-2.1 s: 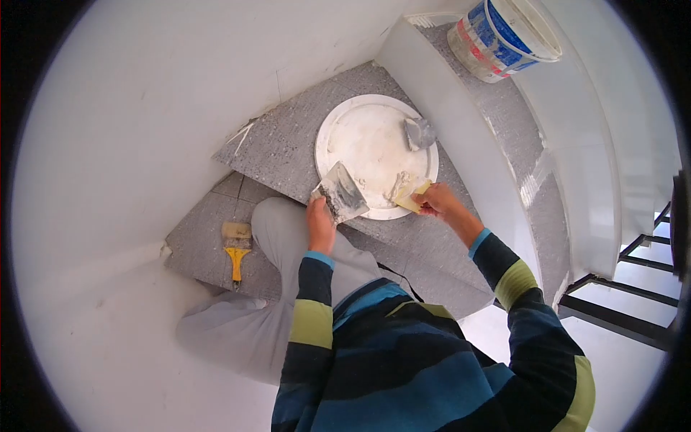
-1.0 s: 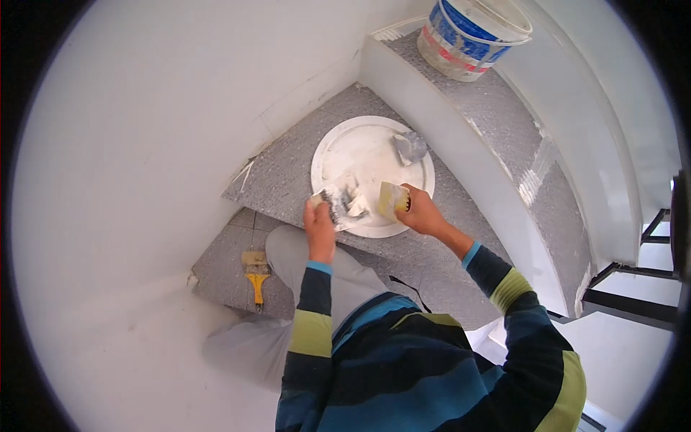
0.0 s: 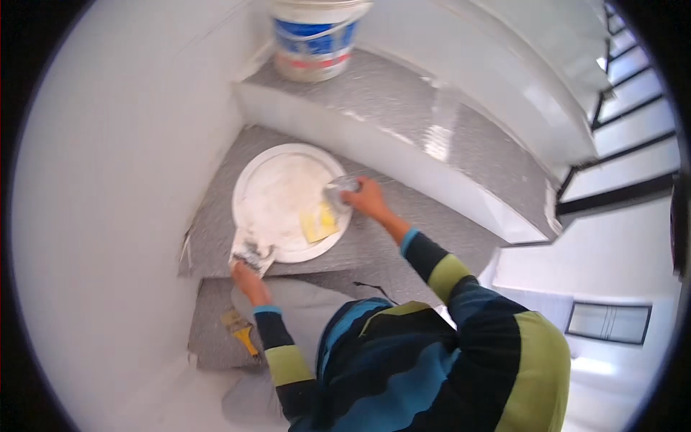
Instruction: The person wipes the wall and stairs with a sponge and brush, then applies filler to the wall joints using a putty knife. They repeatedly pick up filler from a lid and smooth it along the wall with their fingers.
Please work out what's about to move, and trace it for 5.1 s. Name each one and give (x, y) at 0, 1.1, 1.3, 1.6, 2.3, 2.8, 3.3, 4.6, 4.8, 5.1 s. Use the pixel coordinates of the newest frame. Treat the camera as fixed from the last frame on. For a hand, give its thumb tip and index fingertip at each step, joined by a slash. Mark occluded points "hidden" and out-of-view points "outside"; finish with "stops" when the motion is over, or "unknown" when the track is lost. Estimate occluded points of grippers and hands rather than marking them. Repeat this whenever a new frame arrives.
metal putty knife: (252, 252) (269, 257) (270, 257) (274, 254) (276, 247) (277, 247) (274, 248) (265, 239) stops
yellow plastic scraper: (318, 222) (318, 222) (333, 227) (332, 229) (318, 197) (317, 219) (307, 232) (304, 218) (318, 222) (316, 222)
gray sponge: (340, 192) (355, 202) stops
left hand: (242, 252)/(249, 243) (258, 262)/(259, 255) (259, 262)/(260, 255) (259, 260)/(259, 252) (262, 254)/(262, 246) (263, 254)/(266, 245) (262, 250)/(258, 252) (250, 243)/(247, 243) stops
right hand: (343, 192)/(357, 179) (351, 240)/(354, 224) (340, 249)/(346, 223) (334, 236)/(343, 214) (318, 203)/(318, 191) (317, 224)/(320, 220) (319, 244)/(307, 242) (317, 225)/(307, 224) (325, 228)/(318, 224) (322, 229)/(320, 225)

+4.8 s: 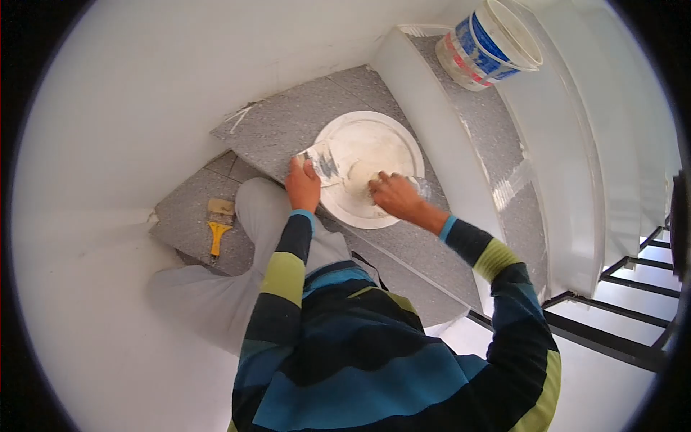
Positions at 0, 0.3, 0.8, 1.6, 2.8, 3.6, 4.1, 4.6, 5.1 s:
metal putty knife: (321, 165) (321, 164) (322, 169) (294, 171) (194, 191) (217, 187) (252, 183) (267, 151) (231, 167)
yellow plastic scraper: (371, 186) (369, 185) (374, 166) (341, 158) (272, 107) (296, 106) (334, 145) (332, 144) (314, 98)
left hand: (308, 159)/(301, 157) (309, 158)/(301, 157) (305, 163)/(303, 161) (280, 165)/(285, 161) (178, 193)/(182, 185) (200, 186)/(205, 179) (236, 181)/(241, 171) (244, 151)/(252, 147) (219, 176)/(219, 169)
right hand: (379, 194)/(375, 187) (376, 193)/(376, 189) (383, 169)/(377, 162) (362, 158)/(337, 152) (281, 110)/(275, 104) (312, 98)/(308, 96) (351, 142)/(338, 130) (338, 153)/(323, 136) (319, 101)/(316, 93)

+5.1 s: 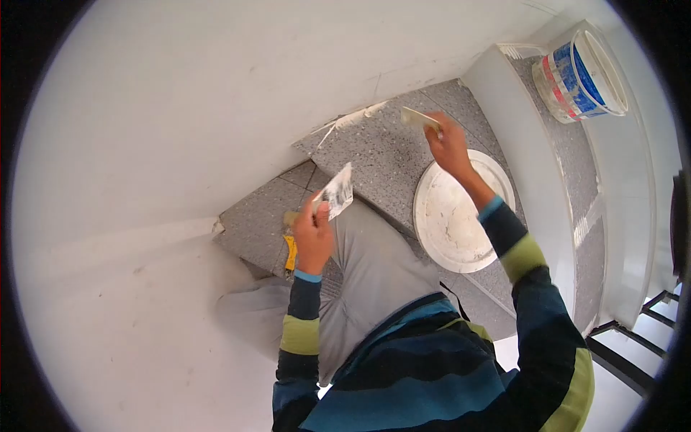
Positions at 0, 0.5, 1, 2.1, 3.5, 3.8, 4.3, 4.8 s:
metal putty knife: (337, 193) (306, 203) (331, 208) (303, 208) (377, 178) (339, 173) (296, 212) (284, 213)
yellow plastic scraper: (420, 120) (380, 112) (365, 174) (403, 108) (416, 162) (430, 108) hidden hidden
left hand: (325, 203)/(322, 194) (291, 208)/(293, 208) (314, 208)/(318, 200) (286, 211)/(291, 203) (360, 169)/(365, 163) (325, 168)/(330, 164) (280, 217)/(285, 209) (271, 222)/(271, 212)
right hand: (428, 126)/(425, 116) (395, 120)/(394, 115) (371, 185)/(348, 176) (412, 115)/(403, 106) (437, 168)/(417, 159) (446, 119)/(434, 110) (445, 93)/(446, 91) (332, 138)/(335, 135)

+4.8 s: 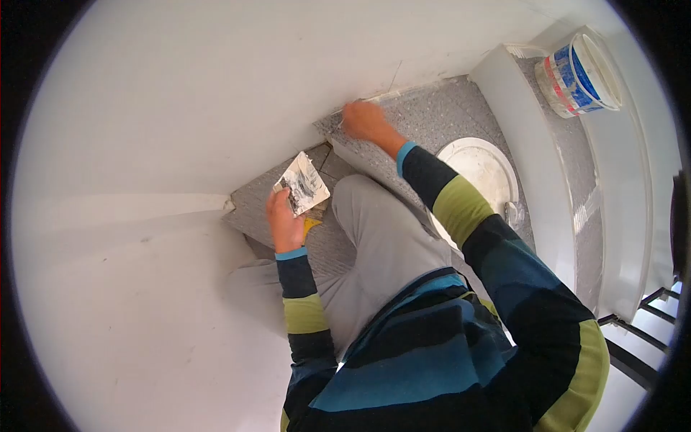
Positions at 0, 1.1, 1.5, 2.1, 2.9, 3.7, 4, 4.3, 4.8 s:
metal putty knife: (301, 185) (422, 185) (424, 179) (400, 165) (355, 204) (273, 227) (272, 226) (292, 216) (311, 216)
left hand: (288, 193)/(288, 184) (412, 171)/(420, 164) (413, 164)/(421, 158) (390, 154)/(398, 150) (353, 219)/(340, 197) (275, 238)/(262, 225) (261, 232)/(252, 220) (277, 218)/(281, 207) (298, 215)/(300, 207)
right hand: (351, 118)/(353, 116) (472, 201)/(466, 173) (463, 190)/(450, 177) (455, 172)/(452, 155) (410, 158)/(381, 131) (348, 120)/(315, 119) (448, 109)/(419, 87) (551, 189)/(547, 151) (558, 242)/(553, 182)

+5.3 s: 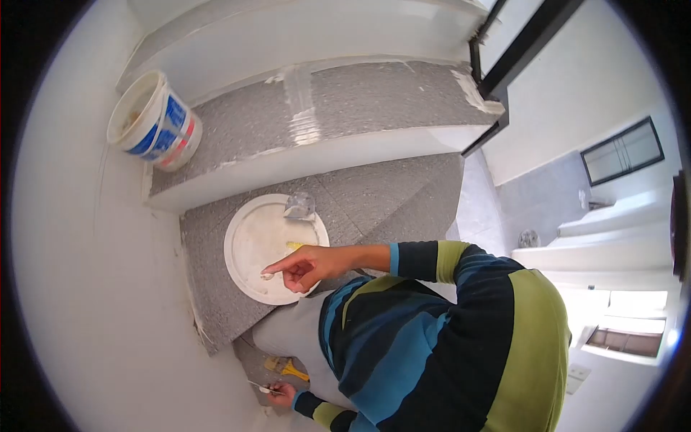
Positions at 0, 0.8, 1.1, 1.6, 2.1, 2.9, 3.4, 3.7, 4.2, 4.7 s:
metal putty knife: (262, 388) (256, 390) (254, 387) (256, 391) (258, 389) (259, 392) (248, 369) (237, 366) (239, 366) (244, 367)
left hand: (264, 389)/(262, 383) (258, 391)/(254, 386) (254, 388)/(249, 383) (255, 390)/(250, 385) (258, 392)/(253, 386) (258, 392)/(254, 387) (243, 378)/(238, 368) (227, 375)/(220, 364) (231, 374)/(226, 360) (234, 375)/(229, 363)
right hand: (302, 292)/(263, 271) (333, 226)/(311, 214) (449, 173)/(445, 164) (462, 158)/(466, 147) (460, 165)/(467, 143) (472, 166)/(472, 159) (337, 241)/(321, 235) (249, 344)/(228, 356) (242, 350)/(223, 371) (237, 339)/(227, 359)

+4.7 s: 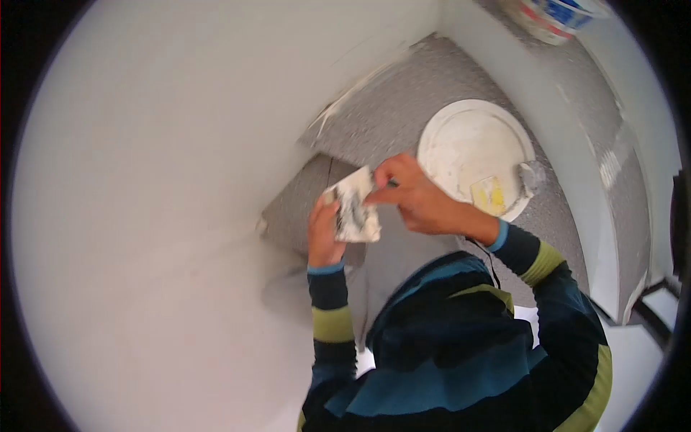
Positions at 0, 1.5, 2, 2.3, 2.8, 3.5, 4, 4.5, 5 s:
metal putty knife: (353, 206) (333, 212) (355, 174) (378, 182) (402, 153) (357, 161) (357, 173) (397, 147) (369, 173)
yellow plastic scraper: (488, 195) (488, 195) (488, 195) (488, 199) (461, 159) (421, 55) (425, 50) (409, 146) (484, 198)
left hand: (335, 200)/(342, 183) (319, 213)/(324, 200) (341, 173)/(349, 164) (362, 184)/(361, 173) (387, 145)/(394, 140) (343, 157)/(349, 150) (343, 171)/(347, 163) (383, 149)/(389, 146) (356, 170)/(362, 162)
right hand: (407, 190)/(375, 191) (413, 85)/(405, 65) (439, 189)/(413, 173) (488, 200)/(500, 180) (479, 164)/(460, 155) (437, 61)/(423, 53) (436, 56)/(428, 49) (440, 159)/(411, 149) (464, 119)/(474, 86)

